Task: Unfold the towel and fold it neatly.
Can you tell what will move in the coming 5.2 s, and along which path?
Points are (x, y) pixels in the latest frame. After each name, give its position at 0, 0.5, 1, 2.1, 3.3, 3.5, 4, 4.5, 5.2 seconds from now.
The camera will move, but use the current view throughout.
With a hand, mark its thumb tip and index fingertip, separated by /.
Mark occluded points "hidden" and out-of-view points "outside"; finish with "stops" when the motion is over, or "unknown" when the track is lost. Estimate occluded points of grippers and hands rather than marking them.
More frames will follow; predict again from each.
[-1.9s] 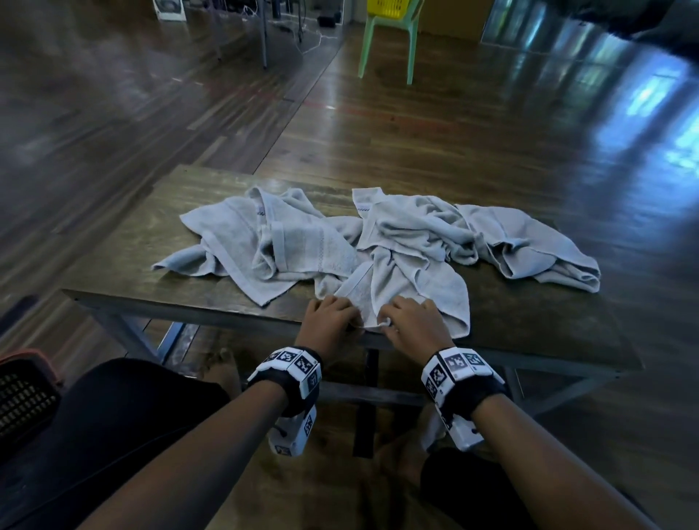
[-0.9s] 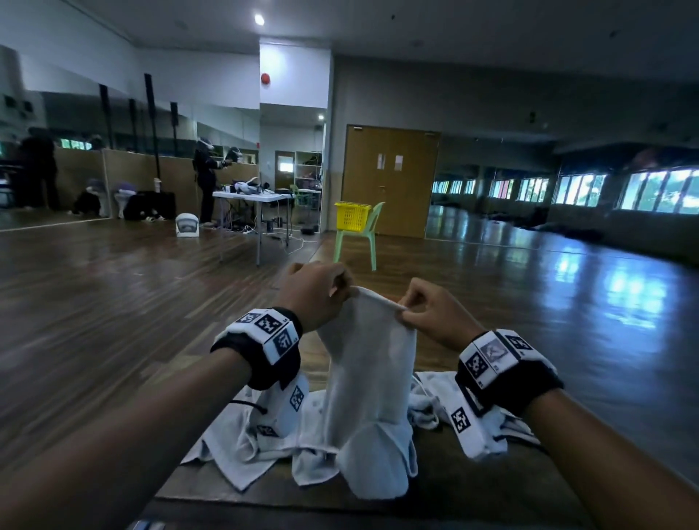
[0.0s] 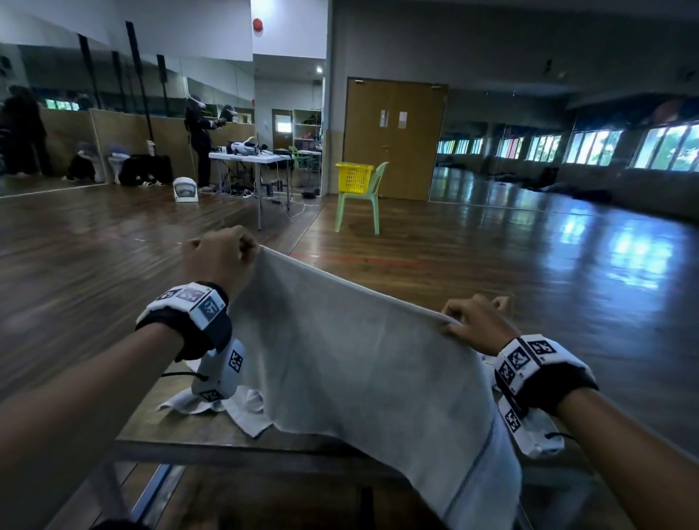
white towel with checkered stripe: (366, 372) (385, 392) (359, 374) (399, 403) (382, 292) (374, 299) (384, 206) (375, 242) (361, 412)
left hand: (251, 251)/(255, 250) (375, 314)/(363, 319) (316, 265)/(311, 271) (386, 306)/(378, 311) outside (228, 107)/(224, 110) (261, 26)/(261, 22) (257, 104)/(259, 105) (286, 406)/(285, 405)
right hand: (438, 324)/(444, 325) (394, 312)/(405, 310) (430, 365)/(433, 360) (411, 305)/(414, 311) (664, 40)/(652, 58) (534, 136)/(544, 134) (541, 28)/(548, 30) (514, 133)/(513, 130) (440, 406)/(440, 408)

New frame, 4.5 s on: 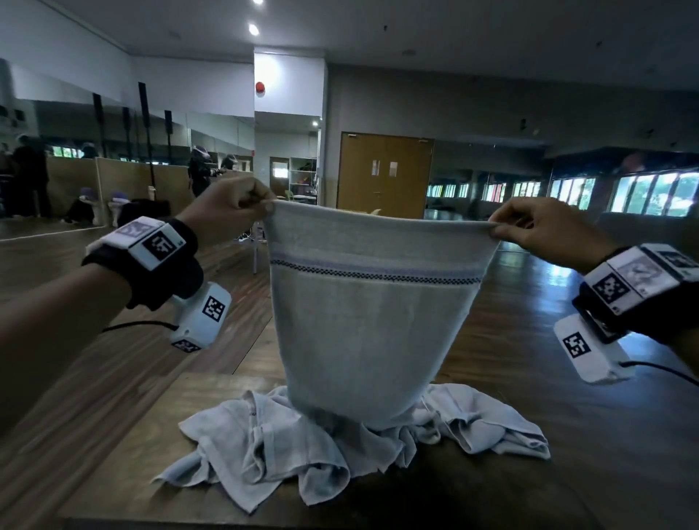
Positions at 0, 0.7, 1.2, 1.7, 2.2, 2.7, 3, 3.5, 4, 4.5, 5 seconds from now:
white towel with checkered stripe: (371, 317) (359, 484) (354, 493) (360, 495) (357, 497) (357, 484) (359, 471) (363, 428) (372, 434) (373, 462) (366, 485)
left hand: (269, 205)/(270, 205) (283, 480)/(282, 479) outside/(290, 516) (292, 449)/(294, 445) (310, 415)/(307, 417) (302, 413)/(299, 412) (291, 400)/(291, 397) (269, 352)/(270, 348) (266, 330)/(273, 317) (268, 372)/(266, 373) (270, 390)/(270, 376)
right hand: (489, 233)/(487, 229) (438, 477)/(438, 479) (434, 506)/(431, 512) (438, 464)/(436, 465) (407, 436)/(408, 435) (415, 426)/(415, 426) (432, 409)/(429, 410) (472, 372)/(471, 372) (494, 350)/(482, 336) (495, 398)/(493, 389) (496, 426)/(488, 399)

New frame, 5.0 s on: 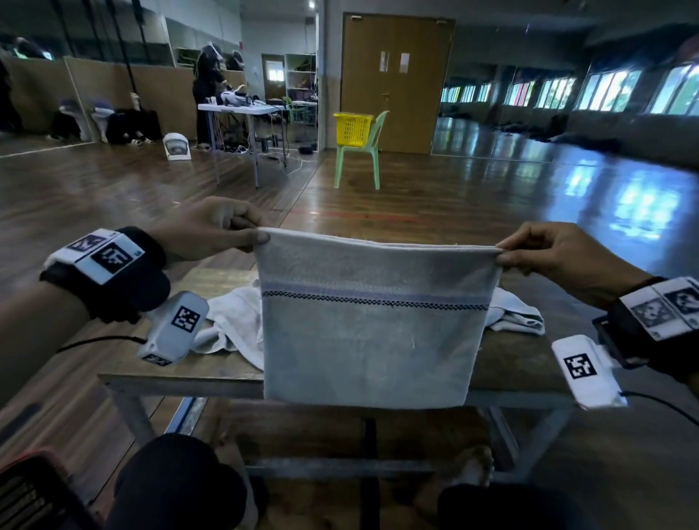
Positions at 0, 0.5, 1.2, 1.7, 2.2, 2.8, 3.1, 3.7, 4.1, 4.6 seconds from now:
white towel with checkered stripe: (371, 325) (373, 345) (358, 331) (353, 348) (358, 344) (360, 338) (358, 340) (360, 369) (369, 370) (367, 362)
left hand: (270, 237)/(271, 235) (285, 261)/(282, 263) (281, 337)/(277, 343) (288, 337)/(286, 339) (304, 302)/(303, 303) (308, 299)/(302, 300) (289, 313)/(284, 311) (269, 346)/(270, 339) (269, 336)/(268, 333) (283, 319)/(290, 320)
right hand: (509, 262)/(499, 251) (472, 272)/(460, 272) (453, 347)/(451, 345) (426, 352)/(425, 350) (420, 330)/(420, 327) (422, 327)/(418, 323) (435, 328)/(432, 322) (459, 369)/(459, 363) (472, 360)/(471, 351) (452, 336)/(446, 332)

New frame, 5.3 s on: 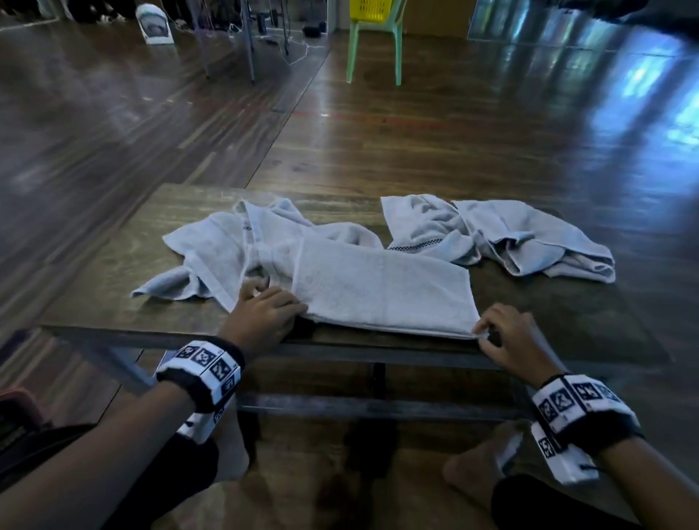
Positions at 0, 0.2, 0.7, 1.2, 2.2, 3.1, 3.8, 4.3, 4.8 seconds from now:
white towel with checkered stripe: (386, 290) (388, 292) (393, 297) (397, 297) (385, 295) (398, 292) (395, 303) (396, 312) (398, 314)
left hand: (294, 319)/(300, 313) (296, 325)/(301, 316) (362, 363)/(365, 326) (364, 346)/(355, 311) (336, 288)/(334, 258) (315, 312)/(300, 320) (389, 326)/(385, 314) (426, 366)/(418, 356) (431, 366)/(425, 354)
right hand: (483, 349)/(478, 338) (492, 348)/(489, 340) (438, 333)/(437, 317) (442, 352)/(459, 330) (429, 295)/(443, 272) (325, 254)/(319, 248) (412, 273)/(411, 268) (443, 296)/(438, 296) (441, 295)/(442, 298)

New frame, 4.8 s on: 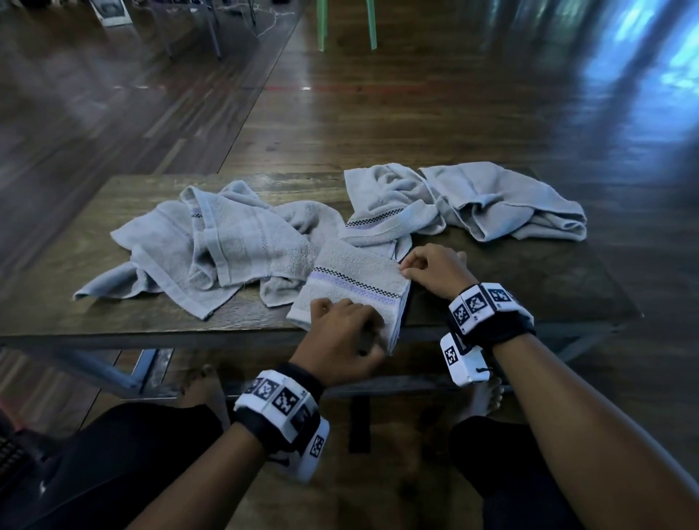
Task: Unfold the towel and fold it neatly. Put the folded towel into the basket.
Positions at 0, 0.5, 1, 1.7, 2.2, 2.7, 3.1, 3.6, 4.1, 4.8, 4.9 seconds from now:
white towel with checkered stripe: (352, 293) (360, 297) (414, 304) (386, 309) (388, 306) (386, 307) (385, 307) (385, 307) (382, 321) (343, 316) (306, 301)
left hand: (384, 344)/(381, 331) (353, 276)/(361, 253) (384, 309)/(370, 308) (359, 280)/(351, 281) (360, 276)/(360, 267) (374, 296)/(366, 266) (337, 279)/(333, 261) (346, 299)/(329, 310) (350, 307)/(348, 313) (245, 292)/(266, 279) (194, 280)/(220, 263)
right hand: (402, 268)/(403, 271) (364, 326)/(359, 312) (435, 289)/(421, 284) (408, 281)/(406, 262) (414, 275)/(414, 255) (397, 290)/(410, 261) (427, 278)/(437, 261) (418, 287)/(433, 305) (418, 302)/(415, 308) (452, 265)/(431, 264) (415, 240)/(397, 253)

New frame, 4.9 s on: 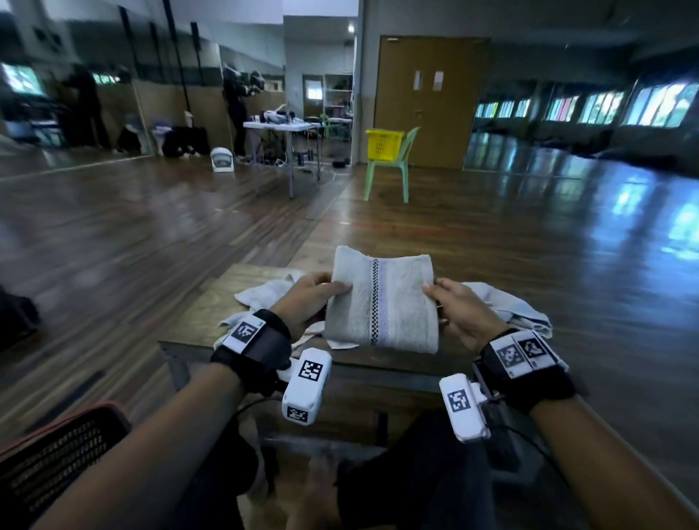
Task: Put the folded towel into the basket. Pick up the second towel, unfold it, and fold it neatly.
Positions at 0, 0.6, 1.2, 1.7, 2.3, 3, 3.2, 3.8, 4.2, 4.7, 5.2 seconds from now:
white towel with checkered stripe: (382, 301) (173, 331) (49, 470) (78, 501) (72, 498) (67, 501) stops
second white towel: (262, 297) (262, 297) (262, 297) (262, 297) (262, 297) (262, 297) (262, 297) (262, 297) (262, 297) (262, 297) (302, 308)
left hand: (349, 285)/(351, 287) (131, 334)/(131, 331) (9, 501)/(14, 499) (48, 525)/outside (52, 509)/(28, 504) (55, 524)/outside (29, 492)/(20, 506) (84, 329)/(72, 326) (223, 309)/(214, 305) (304, 332)/(303, 330) (329, 330)/(330, 318)
right hand: (422, 284)/(416, 289) (211, 304)/(203, 308) (87, 440)/(87, 442) (108, 481)/(112, 486) (94, 480)/(102, 455) (86, 511)/(103, 502) (77, 478)/(96, 468) (142, 335)/(161, 335) (264, 319)/(281, 328) (342, 332)/(345, 328) (346, 322)/(346, 322)

